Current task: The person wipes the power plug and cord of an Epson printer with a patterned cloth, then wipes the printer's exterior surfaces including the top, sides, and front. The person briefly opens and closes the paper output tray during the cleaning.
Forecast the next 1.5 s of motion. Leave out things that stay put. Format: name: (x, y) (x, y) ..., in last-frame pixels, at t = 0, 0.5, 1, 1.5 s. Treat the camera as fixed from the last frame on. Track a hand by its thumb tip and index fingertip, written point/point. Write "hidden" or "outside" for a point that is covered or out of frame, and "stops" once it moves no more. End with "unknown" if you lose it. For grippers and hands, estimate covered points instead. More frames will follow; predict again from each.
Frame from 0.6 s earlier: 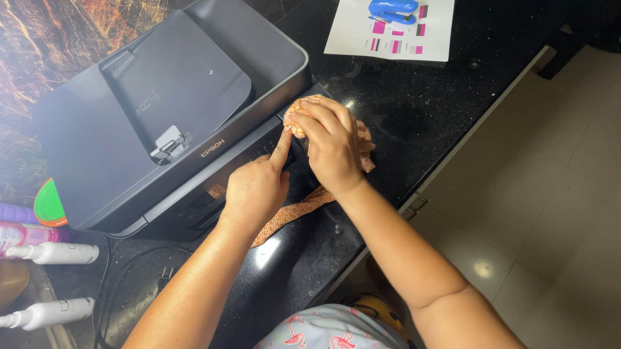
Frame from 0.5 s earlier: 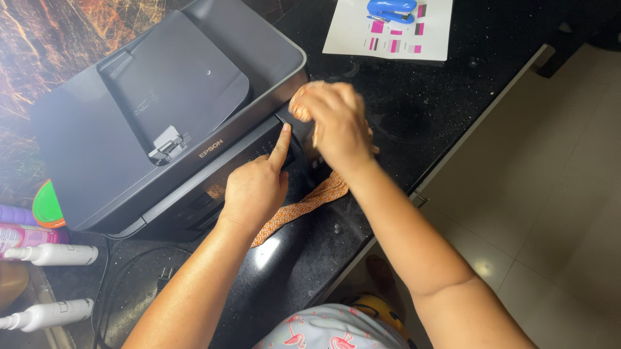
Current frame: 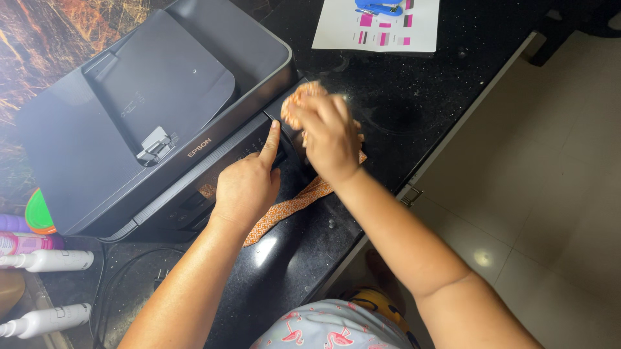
orange patterned cloth: (323, 141) (320, 166) (324, 173) (311, 187)
right hand: (307, 119)/(293, 106) (307, 163)/(301, 152) (320, 166)/(318, 160) (304, 183)/(299, 173)

